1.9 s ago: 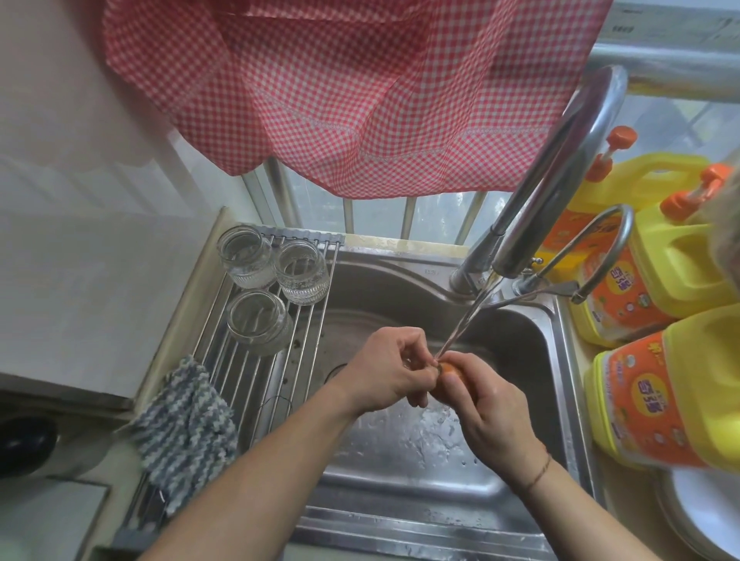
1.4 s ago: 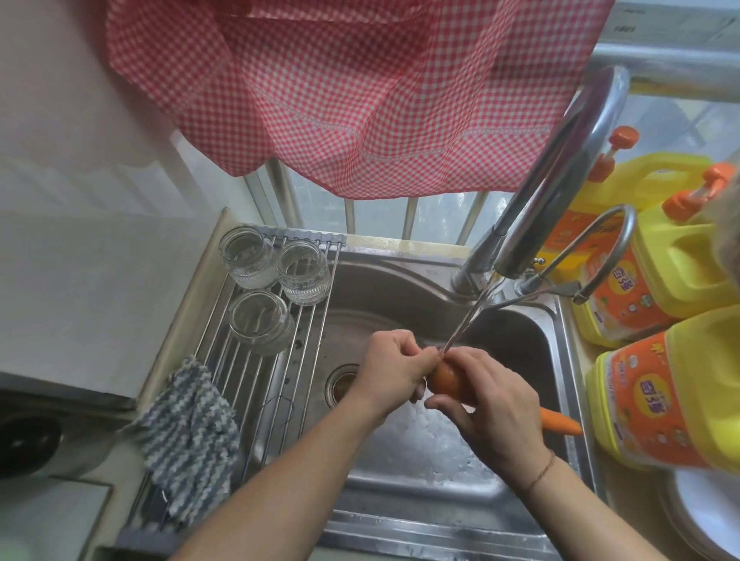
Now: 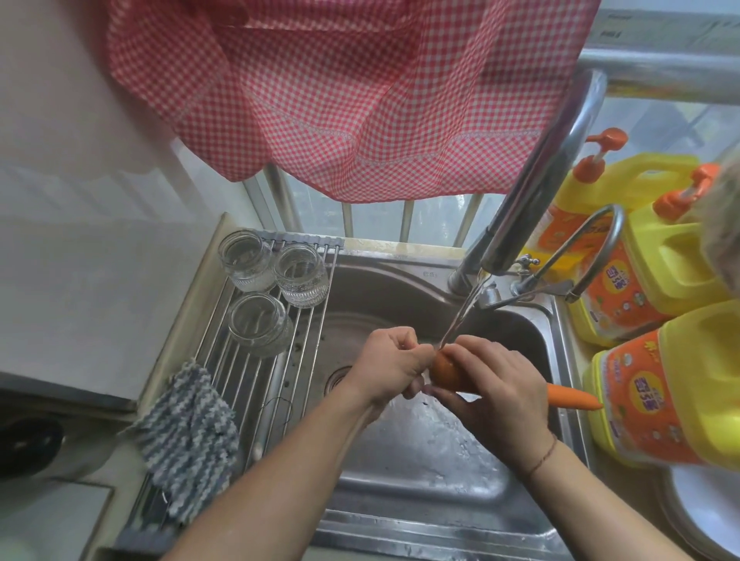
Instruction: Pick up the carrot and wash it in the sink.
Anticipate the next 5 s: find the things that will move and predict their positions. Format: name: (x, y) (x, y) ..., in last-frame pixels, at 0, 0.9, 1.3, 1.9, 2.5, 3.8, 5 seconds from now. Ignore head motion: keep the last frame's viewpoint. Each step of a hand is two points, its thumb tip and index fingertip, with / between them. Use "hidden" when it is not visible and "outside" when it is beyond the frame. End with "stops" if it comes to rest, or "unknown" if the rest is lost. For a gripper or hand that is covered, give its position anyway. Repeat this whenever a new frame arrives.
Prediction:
slender orange carrot: (509, 386) (435, 387) (441, 381) (427, 347) (407, 340) (442, 387) (447, 391)
left hand: (430, 355)/(410, 357) (384, 340)/(412, 372) (448, 351)/(417, 335) (404, 313)/(436, 334) (373, 313)/(419, 329) (405, 316)/(428, 324) (433, 328)/(445, 356)
right hand: (424, 382)/(449, 347) (433, 418)/(442, 399) (440, 409)/(466, 414) (437, 382)/(446, 346) (420, 393)/(432, 385) (447, 434)/(453, 432) (439, 418)/(451, 431)

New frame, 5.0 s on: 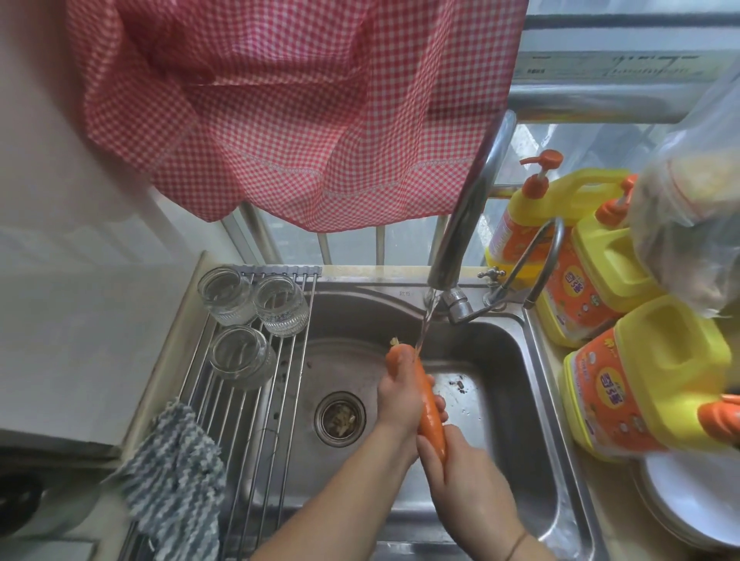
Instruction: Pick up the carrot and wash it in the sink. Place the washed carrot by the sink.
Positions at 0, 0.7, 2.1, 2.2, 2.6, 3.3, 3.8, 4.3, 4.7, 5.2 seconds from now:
slender orange carrot: (425, 405) (396, 380) (480, 443) (484, 442) (511, 480) outside outside outside hidden hidden
left hand: (408, 345)/(424, 370) (333, 330)/(370, 328) (411, 344)/(419, 340) (401, 346)/(408, 337) (419, 355)/(429, 358) outside/(624, 524) outside/(640, 546) (382, 526)/outside outside outside
right hand: (418, 431)/(432, 443) (433, 419)/(428, 406) (511, 455)/(497, 498) (488, 460)/(496, 479) (495, 474)/(492, 491) outside outside (416, 556)/(396, 535) outside outside

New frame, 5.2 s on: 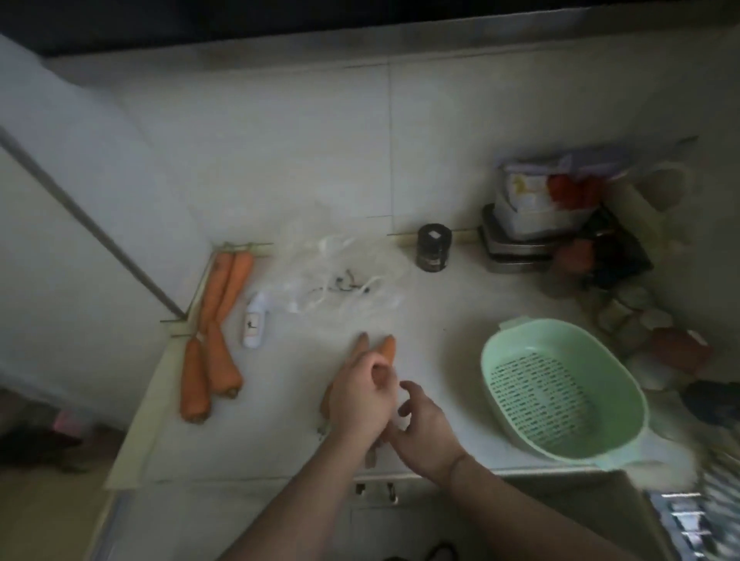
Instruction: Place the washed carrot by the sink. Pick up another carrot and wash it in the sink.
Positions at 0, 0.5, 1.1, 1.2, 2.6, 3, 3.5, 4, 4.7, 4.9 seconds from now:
thick orange carrot with stem: (385, 361) (384, 380) (626, 447) outside hidden outside outside outside outside outside
left hand: (394, 366)/(388, 370) (369, 385)/(377, 397) (533, 340)/(552, 349) (629, 371)/(655, 384) outside outside outside outside outside outside
right hand: (378, 415)/(400, 380) (367, 424)/(383, 415) (640, 526)/(602, 469) outside/(696, 518) outside outside outside outside outside outside

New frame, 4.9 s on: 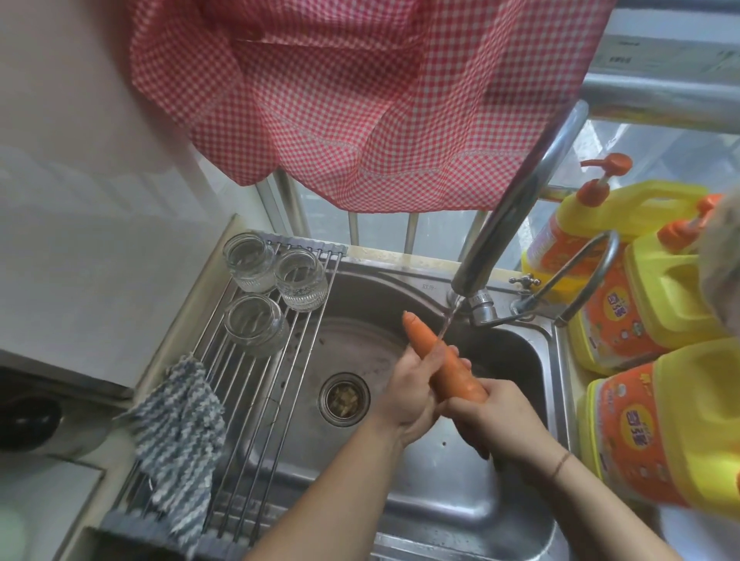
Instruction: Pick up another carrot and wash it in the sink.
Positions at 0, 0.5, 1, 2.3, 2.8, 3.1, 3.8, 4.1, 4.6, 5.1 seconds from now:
thick orange carrot with stem: (446, 370) (434, 392) (442, 403) (446, 405) (451, 407) (447, 411) (439, 382) (440, 385) (439, 383) (439, 390)
left hand: (448, 347)/(447, 333) (438, 334)/(436, 366) (432, 324)/(432, 346) (411, 320)/(438, 345) (413, 316)/(439, 342) (408, 313)/(435, 344) (394, 324)/(422, 323) (439, 344)/(438, 331) (432, 368)/(427, 324) (423, 368)/(429, 333)
right hand: (437, 407)/(453, 416) (424, 435)/(440, 432) (442, 432)/(425, 438) (560, 308)/(547, 297) (560, 309)/(557, 302) (531, 363)/(535, 360) (427, 365)/(428, 338) (436, 365)/(424, 343) (427, 366)/(425, 340) (428, 367)/(426, 337)

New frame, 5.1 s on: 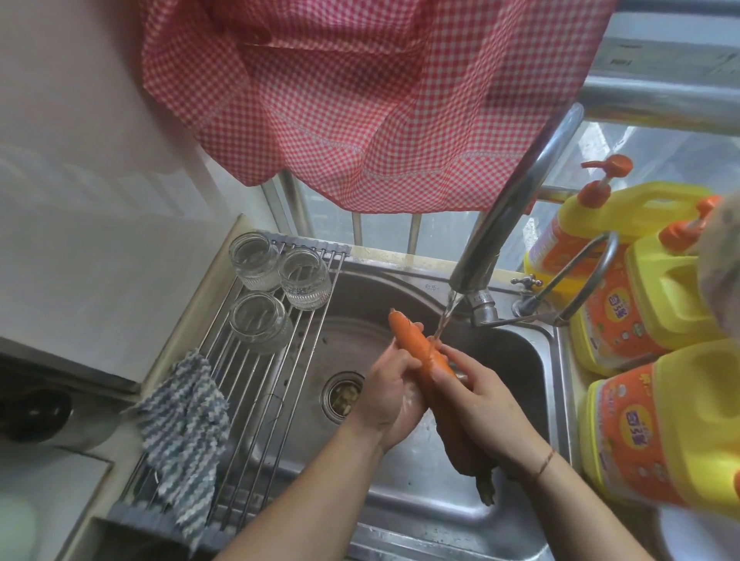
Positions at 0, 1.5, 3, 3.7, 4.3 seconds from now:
thick orange carrot with stem: (439, 387) (440, 386) (457, 410) (456, 414) (454, 416)
left hand: (424, 366)/(431, 332) (443, 353)/(427, 341) (413, 362)/(408, 390) (428, 382)/(409, 393) (411, 376)/(408, 397)
right hand: (429, 365)/(427, 336) (426, 372)/(423, 347) (442, 415)/(466, 368) (443, 421)/(466, 373) (445, 430)/(462, 387)

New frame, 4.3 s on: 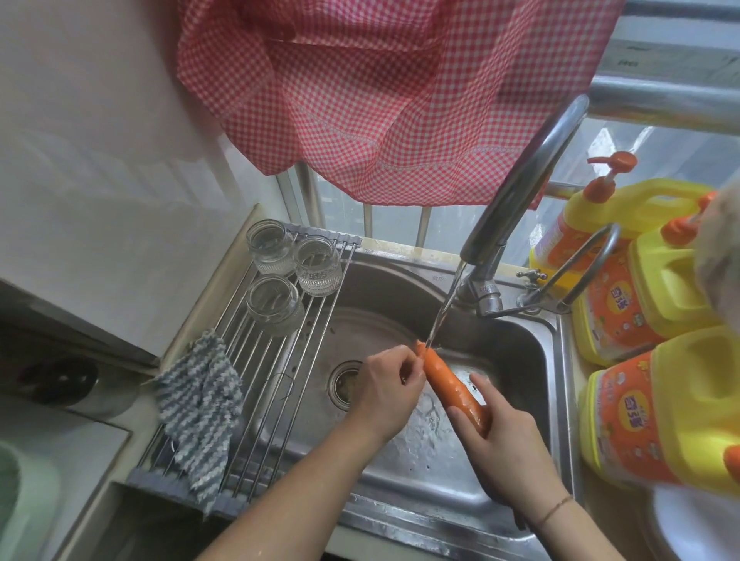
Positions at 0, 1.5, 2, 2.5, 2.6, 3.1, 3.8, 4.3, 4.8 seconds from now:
thick orange carrot with stem: (458, 396) (442, 401) (436, 391) (413, 368) (416, 363) (422, 376) (428, 364) (423, 379) (416, 378)
left hand: (417, 358)/(414, 377) (400, 327)/(413, 354) (411, 329)/(418, 351) (378, 307)/(389, 327) (402, 311)/(404, 327) (435, 341)/(429, 359) (439, 358)/(444, 354) (395, 335)/(442, 362) (414, 341)/(425, 361)
right hand: (450, 406)/(467, 369) (439, 421)/(439, 423) (428, 406)/(432, 399) (421, 404)/(438, 373) (416, 395)/(438, 382) (413, 402)/(443, 400) (446, 362)/(428, 404) (435, 386)/(418, 395) (421, 390)/(405, 412)

